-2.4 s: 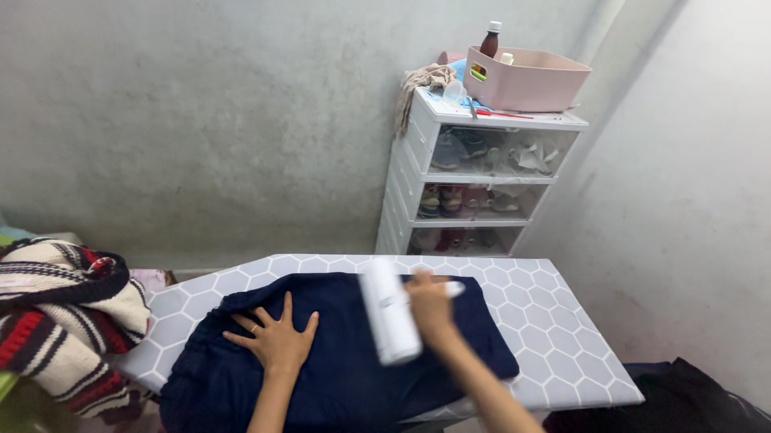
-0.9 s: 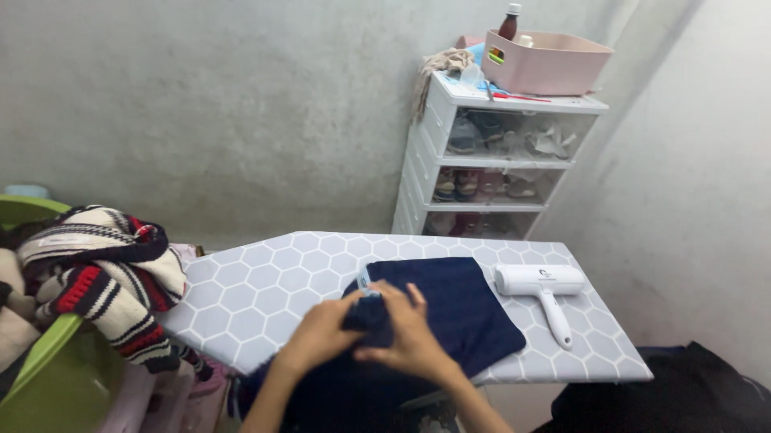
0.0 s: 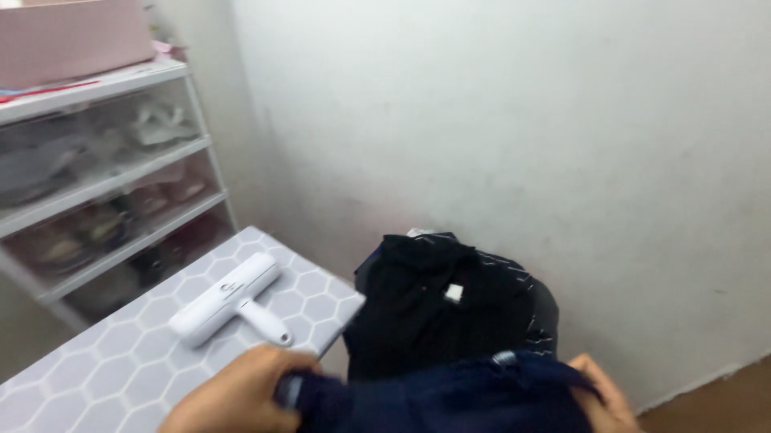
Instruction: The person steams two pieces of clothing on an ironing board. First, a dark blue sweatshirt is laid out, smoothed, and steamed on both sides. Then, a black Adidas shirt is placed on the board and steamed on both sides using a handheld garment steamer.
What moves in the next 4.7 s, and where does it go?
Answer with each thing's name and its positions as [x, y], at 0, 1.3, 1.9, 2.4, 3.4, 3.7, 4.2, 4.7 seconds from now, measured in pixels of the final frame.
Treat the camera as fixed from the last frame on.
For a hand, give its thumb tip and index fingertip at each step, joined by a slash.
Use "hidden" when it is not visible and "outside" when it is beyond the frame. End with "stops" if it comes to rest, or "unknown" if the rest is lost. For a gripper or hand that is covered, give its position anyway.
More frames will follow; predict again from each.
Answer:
navy blue garment: [440, 397] [430, 243] stops
left hand: [297, 411]/[318, 385] [396, 386]/[400, 352] outside outside unknown
right hand: [567, 374]/[563, 374] [460, 334]/[477, 312] outside/[86, 432] outside outside unknown

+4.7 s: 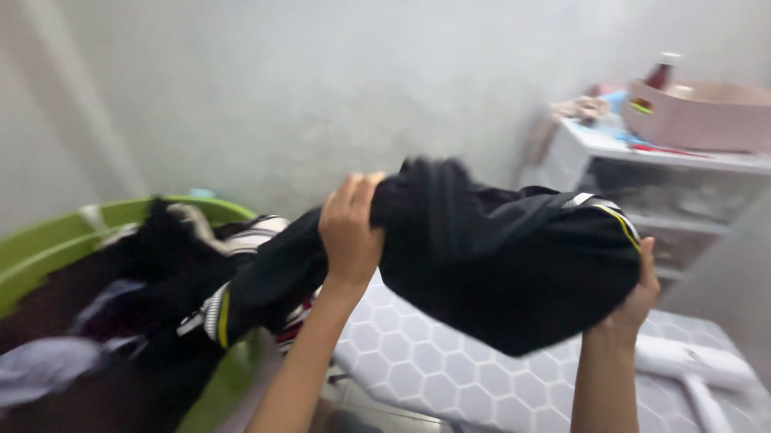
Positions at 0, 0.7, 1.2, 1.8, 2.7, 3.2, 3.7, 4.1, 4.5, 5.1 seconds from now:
white handheld roller-style steamer: [689, 364] [689, 364] [689, 364] [689, 364] [689, 364] [689, 364] [689, 364] [689, 364] [689, 364] [442, 345]
black Adidas garment with white stripes: [470, 259] [500, 348] [545, 360] [513, 272] [503, 321] [494, 360] [487, 351] [502, 354] stops
left hand: [375, 217]/[382, 185] [462, 347]/[450, 305] [512, 377]/[539, 322] [482, 228]/[485, 210] [408, 317]/[385, 306] [368, 386]/[359, 351] [522, 373]/[515, 352] outside [537, 406]/[539, 384] [401, 337]/[393, 318]
right hand: [650, 242]/[615, 226] [593, 377]/[606, 359] [637, 391]/[666, 380] [629, 264]/[625, 254] [609, 384]/[624, 378] outside/[653, 430] [593, 338]/[598, 334] [571, 341]/[580, 317] [669, 379]/[710, 364] [470, 333]/[465, 327]

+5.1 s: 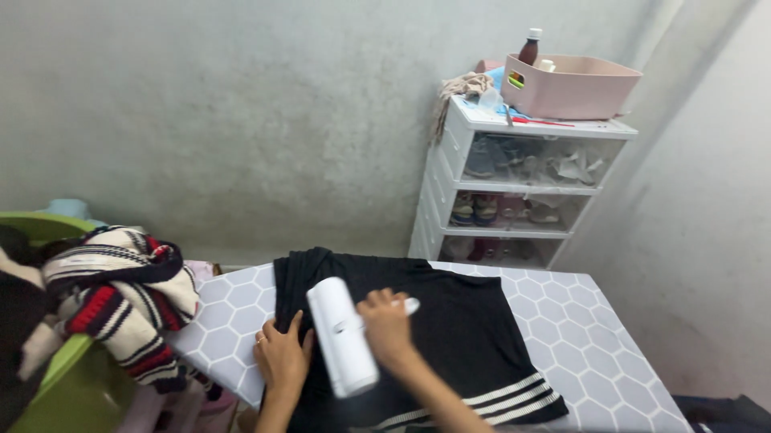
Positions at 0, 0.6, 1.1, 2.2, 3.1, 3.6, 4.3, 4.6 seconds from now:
white handheld roller-style steamer: [345, 336] [505, 328] [337, 332] [422, 308] [414, 345] [513, 326] [533, 333] [482, 299]
left hand: [308, 333]/[299, 314] [308, 325]/[280, 304] [297, 324]/[277, 322] [325, 330]/[315, 306] [338, 333]/[333, 305] [352, 332]/[343, 304] [368, 328]/[356, 304] [339, 308]/[335, 293]
right hand: [376, 318]/[371, 313] [523, 320]/[516, 315] [362, 314]/[364, 315] [440, 295]/[442, 296] [436, 327]/[436, 329] [533, 322]/[526, 317] [552, 328]/[551, 328] [503, 291]/[497, 289]

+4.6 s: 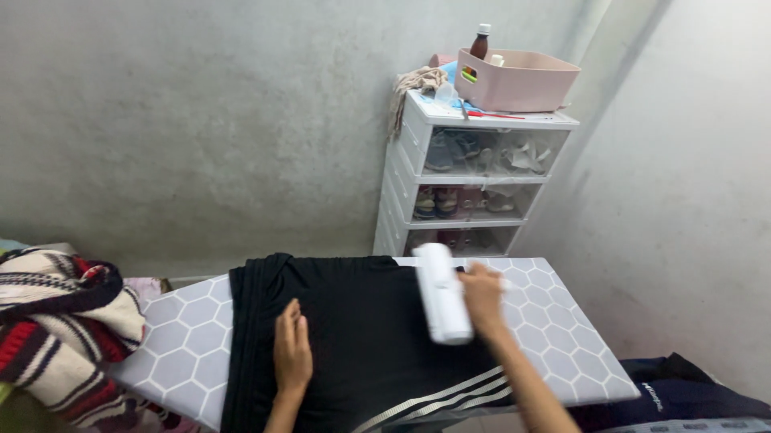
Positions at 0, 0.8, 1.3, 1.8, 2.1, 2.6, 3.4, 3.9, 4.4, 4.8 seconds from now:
white handheld roller-style steamer: [443, 293] [489, 299] [353, 362] [511, 315] [437, 291] [440, 366] [372, 295] [436, 362] [419, 301] [480, 325]
black Adidas garment with white stripes: [361, 339] [361, 339] [361, 339] [361, 339] [370, 347] [346, 355] [325, 357] [327, 351] [316, 352] [350, 352]
left hand: [299, 320]/[293, 304] [279, 320]/[276, 306] [313, 333]/[309, 310] [310, 330]/[277, 306] [277, 325]/[239, 310] [262, 362]/[231, 349] [230, 346]/[210, 353] [212, 366]/[187, 361] [415, 395]/[402, 368] [391, 395]/[387, 384]
right hand: [463, 283]/[457, 281] [505, 290]/[504, 289] [381, 337]/[382, 340] [524, 329]/[528, 328] [456, 307]/[458, 293] [467, 384]/[467, 364] [395, 304]/[396, 302] [445, 369]/[445, 357] [436, 318]/[440, 310] [489, 340]/[500, 330]

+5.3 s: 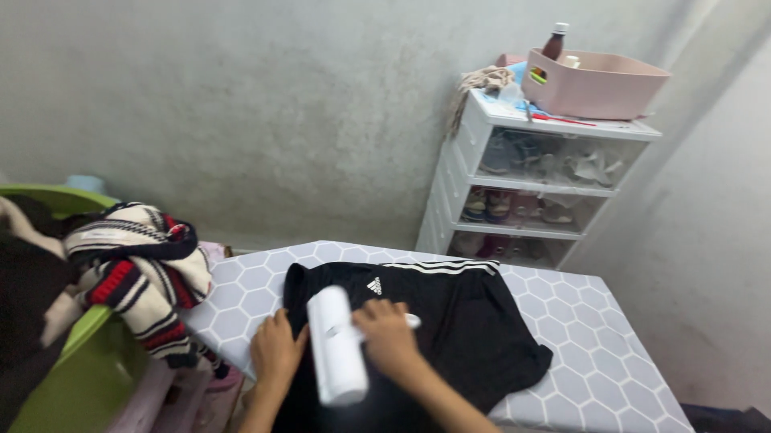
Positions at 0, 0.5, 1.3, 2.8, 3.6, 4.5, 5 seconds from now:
white handheld roller-style steamer: [339, 344] [490, 315] [363, 382] [362, 334] [402, 307] [452, 301] [414, 320]
left hand: [306, 325]/[282, 310] [299, 312]/[281, 306] [304, 310]/[288, 304] [317, 311]/[318, 291] [292, 300]/[284, 273] [300, 303]/[293, 278] [299, 311]/[304, 287]
right hand: [373, 333]/[364, 318] [497, 309]/[496, 304] [379, 338]/[378, 335] [387, 313]/[386, 311] [422, 294]/[422, 292] [467, 294]/[463, 289] [428, 310]/[428, 307]

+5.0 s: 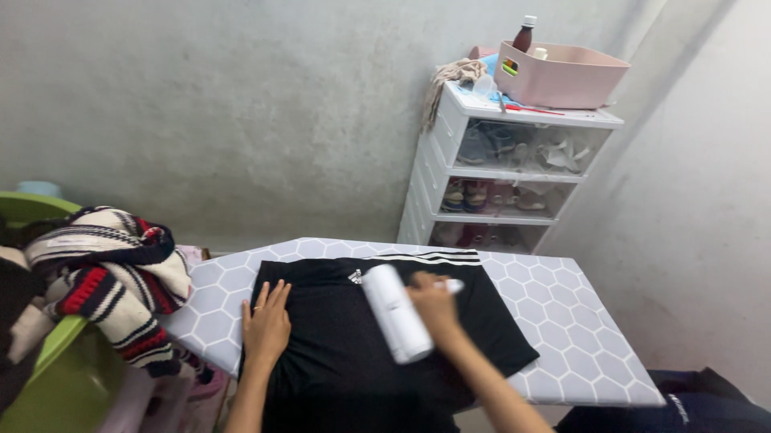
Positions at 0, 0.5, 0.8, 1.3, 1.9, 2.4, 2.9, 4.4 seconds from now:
white handheld roller-style steamer: [399, 313] [457, 301] [404, 344] [537, 310] [440, 286] [447, 280] [494, 320] [572, 318]
black Adidas garment with white stripes: [379, 339] [379, 339] [379, 339] [379, 339] [379, 339] [379, 339] [379, 339] [419, 281]
left hand: [282, 310]/[285, 286] [322, 303]/[308, 279] [362, 315]/[355, 290] [363, 310]/[354, 286] [358, 303]/[352, 279] [357, 302]/[351, 279] [357, 304]/[353, 280] [382, 210]/[376, 182]
right hand: [412, 301]/[412, 298] [473, 292]/[471, 288] [420, 325]/[418, 322] [552, 303]/[547, 297] [450, 276]/[448, 270] [462, 272]/[460, 267] [510, 313]/[507, 310] [497, 294]/[486, 290]

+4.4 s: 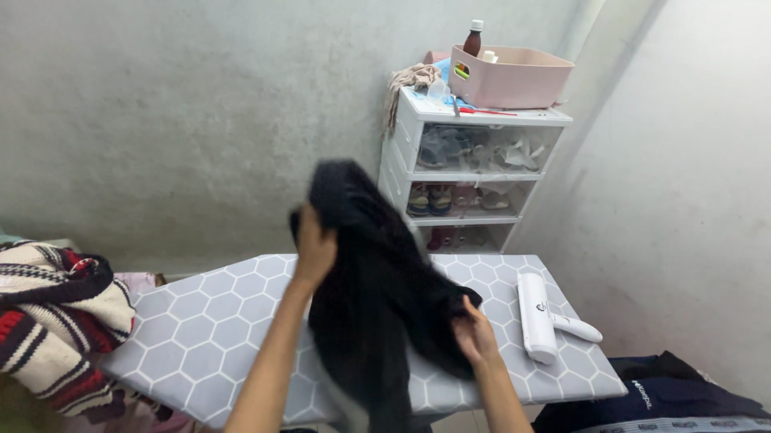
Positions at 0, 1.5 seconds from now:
black Adidas garment with white stripes: [373, 295] [341, 206]
left hand: [334, 223]/[325, 194] [276, 210]/[284, 204]
right hand: [463, 298]/[452, 295] [427, 177]/[428, 168]

